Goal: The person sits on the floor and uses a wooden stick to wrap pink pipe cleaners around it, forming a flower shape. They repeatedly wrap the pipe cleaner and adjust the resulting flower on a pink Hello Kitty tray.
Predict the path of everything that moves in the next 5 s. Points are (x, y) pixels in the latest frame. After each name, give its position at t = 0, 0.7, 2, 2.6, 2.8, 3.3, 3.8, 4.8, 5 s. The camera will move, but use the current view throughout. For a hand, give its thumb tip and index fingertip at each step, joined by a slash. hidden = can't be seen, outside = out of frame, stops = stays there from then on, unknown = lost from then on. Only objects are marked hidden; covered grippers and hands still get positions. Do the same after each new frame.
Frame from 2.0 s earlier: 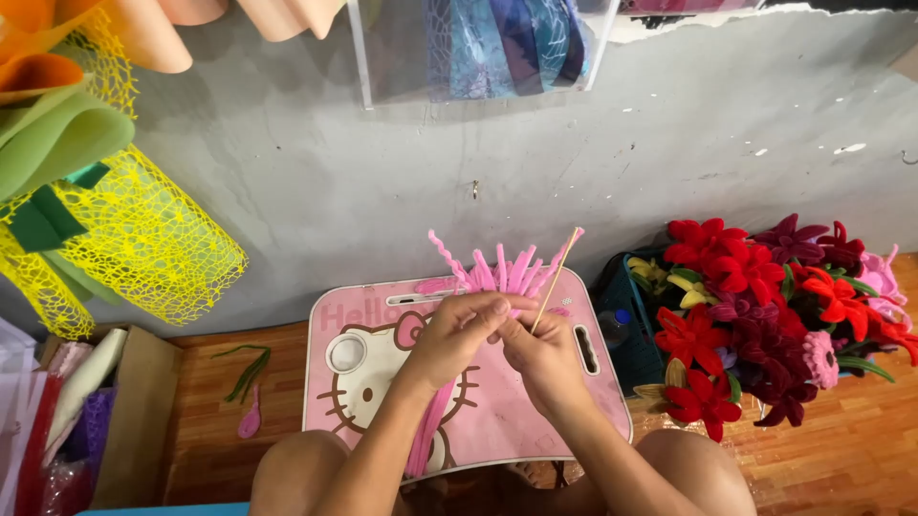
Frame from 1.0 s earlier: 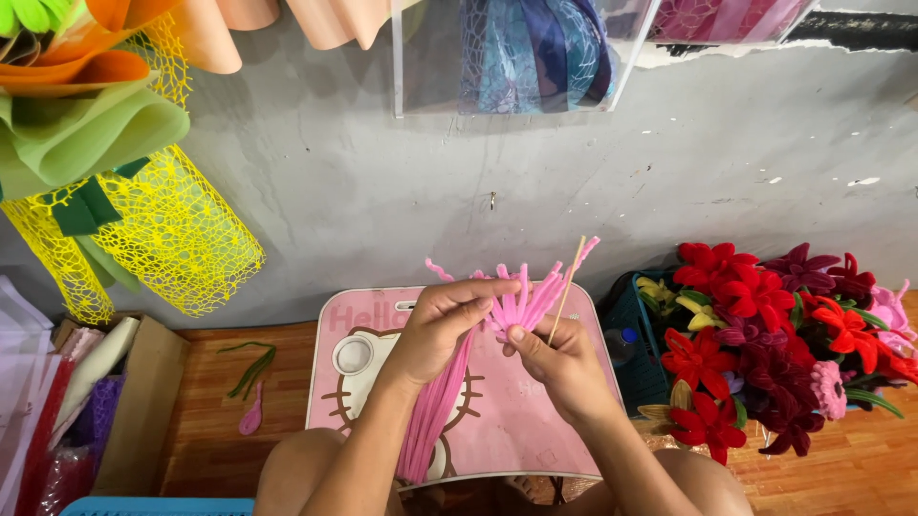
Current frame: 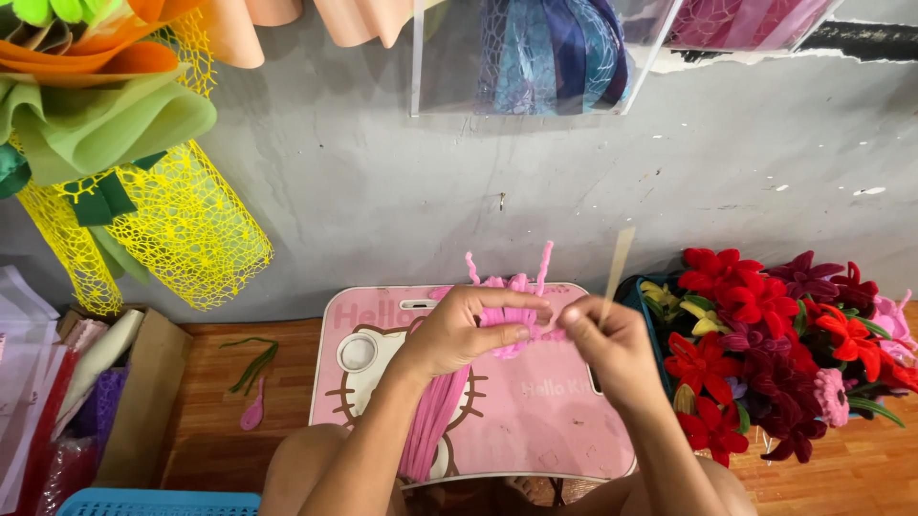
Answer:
thin wooden stick: (614, 280) (589, 284) (600, 285) (590, 287) (597, 284) (602, 293) (545, 370) (596, 314) (606, 305)
pink pipe cleaner petal: (508, 311) (518, 344) (492, 301) (494, 302) (496, 301) (492, 293) (488, 292) (504, 312) (499, 321)
left hand: (535, 332)/(555, 300) (540, 404)/(562, 385) (517, 300)/(518, 293) (508, 292)/(510, 294) (513, 291)/(515, 291) (506, 283)/(508, 274) (502, 282)/(507, 275) (528, 316)/(511, 325) (529, 334)/(525, 325)
right hand: (564, 316)/(557, 328) (529, 319)/(521, 320) (532, 312)/(528, 311) (543, 316)/(539, 321) (548, 310)/(548, 311) (573, 298)/(570, 286) (525, 340)/(524, 349) (527, 322)/(528, 324) (528, 345)/(522, 348)

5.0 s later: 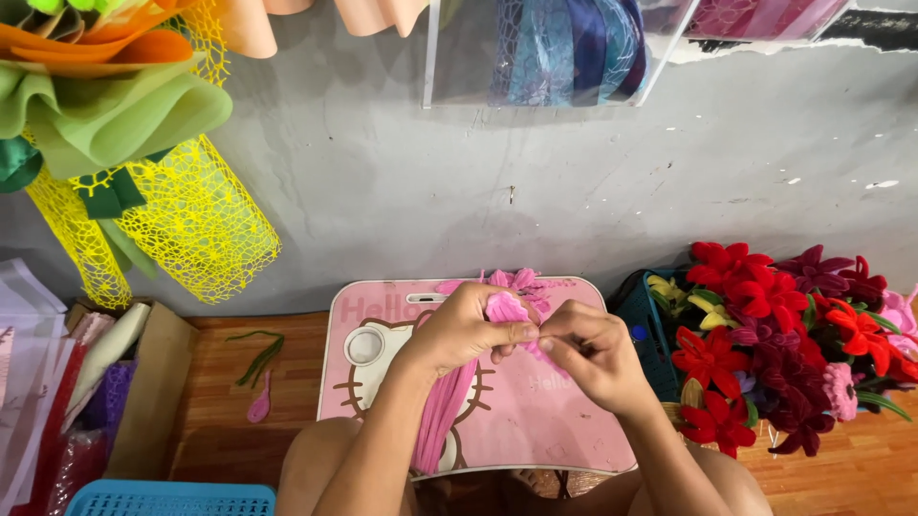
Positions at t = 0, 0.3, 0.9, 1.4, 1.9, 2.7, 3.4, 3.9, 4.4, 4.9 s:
thin wooden stick: (620, 302) (632, 292) (577, 294) (591, 297) (625, 302) (589, 302) (552, 287) (592, 276) (566, 286) (555, 295)
pink pipe cleaner petal: (512, 317) (517, 316) (522, 337) (526, 312) (539, 303) (515, 302) (513, 278) (536, 283) (524, 286) (518, 294)
left hand: (543, 330)/(538, 321) (544, 336)/(543, 328) (545, 358)/(549, 347) (530, 289)/(543, 310) (527, 285)/(531, 293) (509, 277)/(515, 281) (519, 283)/(521, 298) (496, 270)/(537, 281) (535, 295)/(506, 320) (504, 275)/(510, 288)
right hand: (541, 341)/(535, 343) (546, 343)/(551, 352) (550, 356)/(538, 365) (542, 334)/(536, 351) (564, 329)/(582, 358) (534, 325)/(537, 358) (545, 318)/(555, 347) (551, 311)/(551, 318) (534, 321)/(533, 328) (532, 324)/(529, 293)

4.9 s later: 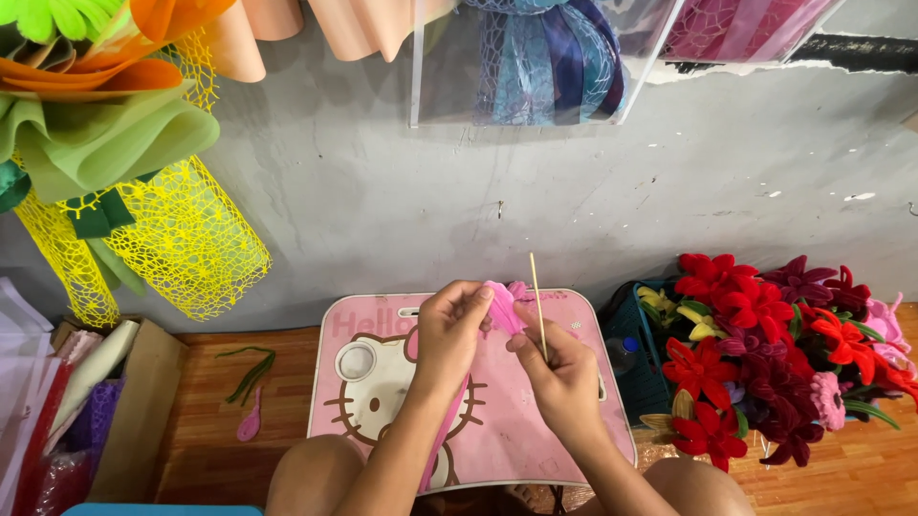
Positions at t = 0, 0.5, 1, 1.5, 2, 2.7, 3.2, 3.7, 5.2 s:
thin wooden stick: (539, 308) (557, 298) (534, 293) (572, 283) (597, 297) (582, 283) (571, 280) (585, 292) (514, 405)
pink pipe cleaner petal: (503, 308) (500, 283) (496, 284) (532, 310) (541, 312) (538, 319) (530, 314) (528, 323) (491, 382)
left hand: (489, 290)/(496, 303) (523, 318)/(518, 333) (516, 317)/(514, 333) (527, 338)/(527, 340) (525, 324)/(514, 337) (527, 327)/(525, 322) (520, 315)/(519, 313) (527, 332)/(526, 346) (519, 363)/(518, 374)
right hand: (518, 338)/(514, 307) (521, 332)/(520, 326) (517, 338)/(508, 344) (534, 320)/(530, 323) (543, 320)/(548, 346) (533, 304)/(538, 327) (536, 309)/(543, 340) (553, 306)/(553, 334) (517, 364)/(517, 362)

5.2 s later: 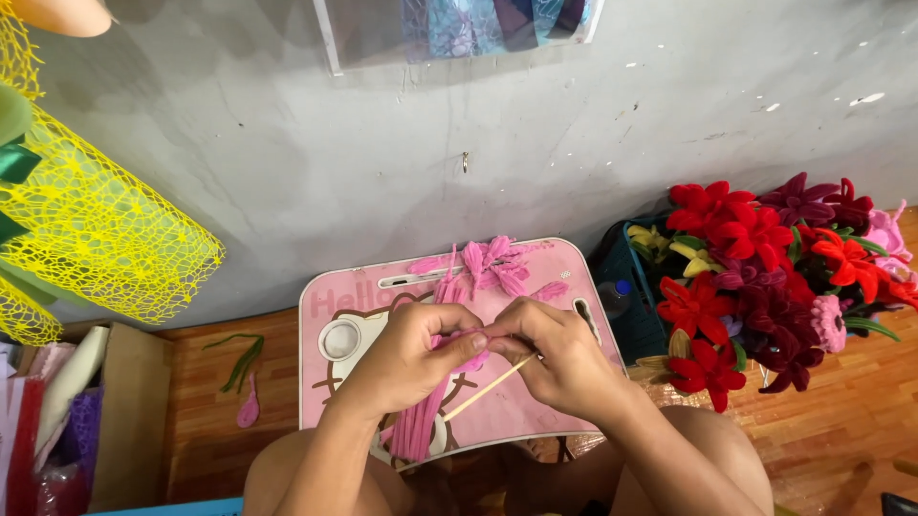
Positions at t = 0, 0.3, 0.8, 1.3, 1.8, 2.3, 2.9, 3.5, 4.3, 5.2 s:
thin wooden stick: (489, 387) (466, 371) (461, 284) (455, 284) (534, 256) (443, 360) (462, 324) (490, 307) (479, 285) (565, 266)
pink pipe cleaner petal: (472, 354) (467, 350) (464, 280) (448, 288) (500, 258) stops
large bundle of pink pipe cleaners: (426, 384) (426, 384) (426, 384) (426, 384) (426, 384) (440, 354) (456, 386) (476, 346) stops
few pink pipe cleaner strands: hidden hidden hidden hidden hidden hidden hidden hidden (457, 283) (534, 297)
left hand: (491, 340)/(490, 353) (480, 331)/(483, 338) (457, 286)/(456, 273) (435, 269)/(445, 268) (454, 306)/(445, 308) (432, 375)/(439, 380) (475, 364)/(474, 370) (482, 377)/(492, 361) (488, 393)/(492, 361) (450, 341)/(455, 317)
right hand: (488, 341)/(489, 339) (483, 333)/(492, 343) (471, 321)/(470, 318) (456, 324)/(462, 356) (516, 285)/(508, 296) (460, 382)/(463, 397) (469, 350)/(471, 362) (496, 328)/(499, 335) (487, 319)/(479, 324) (545, 312)/(549, 347)

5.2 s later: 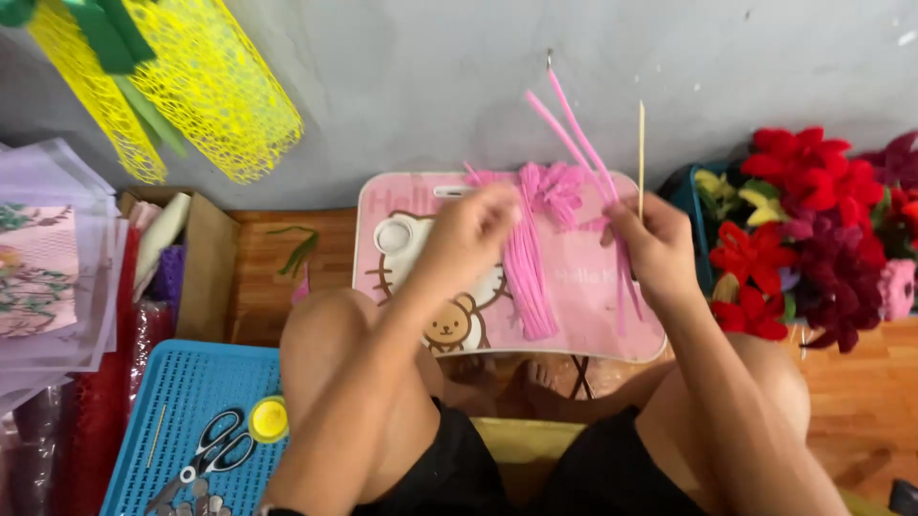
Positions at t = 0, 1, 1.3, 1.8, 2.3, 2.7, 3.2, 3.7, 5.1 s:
thin wooden stick: (641, 161) (566, 157) (623, 132) (678, 147) (648, 163) (653, 170) (627, 152) (522, 197) (645, 129)
few pink pipe cleaner strands: (602, 191) (534, 159) (548, 132) (593, 182) (585, 184) (586, 188) (578, 172) (501, 203) (588, 177)
left hand: (517, 214)/(524, 197) (517, 71)/(545, 74) (544, 135)/(564, 155) (593, 190)/(575, 229) (584, 188)/(568, 228) (582, 200)/(577, 234) (573, 185)/(585, 190) (464, 112)/(464, 107) (585, 175)/(579, 182)
right hand: (611, 206)/(608, 240) (542, 206)/(541, 237) (592, 169)/(574, 182) (606, 183)/(606, 177) (587, 189)/(593, 179) (595, 189)/(595, 182) (587, 183)/(584, 175) (510, 227)/(501, 252) (625, 169)/(592, 196)

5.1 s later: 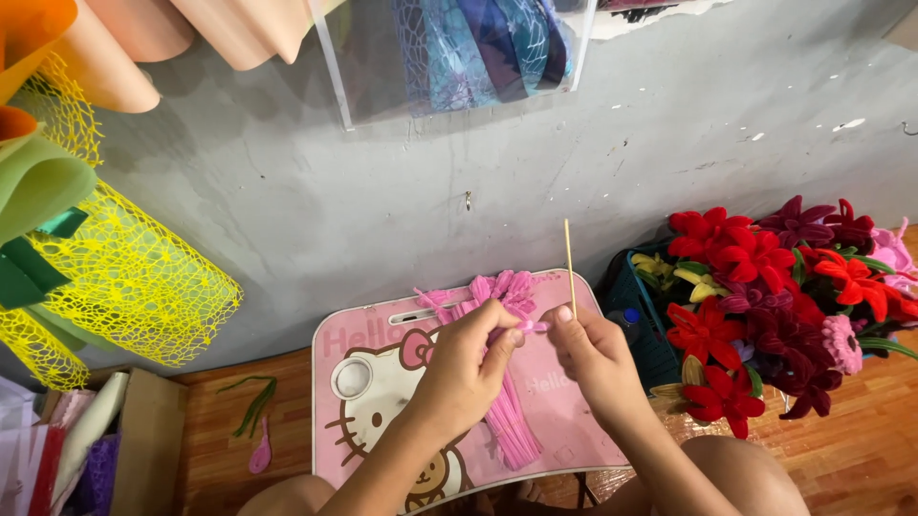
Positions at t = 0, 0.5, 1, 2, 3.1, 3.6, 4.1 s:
thin wooden stick: (571, 271) (581, 300) (576, 318) (582, 337) (494, 320) (487, 298) (521, 279)
few pink pipe cleaner strands: (529, 327) (529, 333) (528, 329) (514, 371) (456, 319) (540, 361) (554, 382)
left hand: (524, 332)/(520, 339) (521, 338)/(515, 348) (522, 331)/(519, 344) (531, 343)/(530, 356) (446, 277)/(467, 289) (575, 387)/(583, 406) (599, 440)/(607, 451)
right hand: (563, 311)/(539, 338) (545, 332)/(543, 342) (542, 337)/(541, 327) (545, 338)/(547, 343) (536, 337)/(528, 361) (513, 360)/(497, 345) (536, 319)/(532, 349)

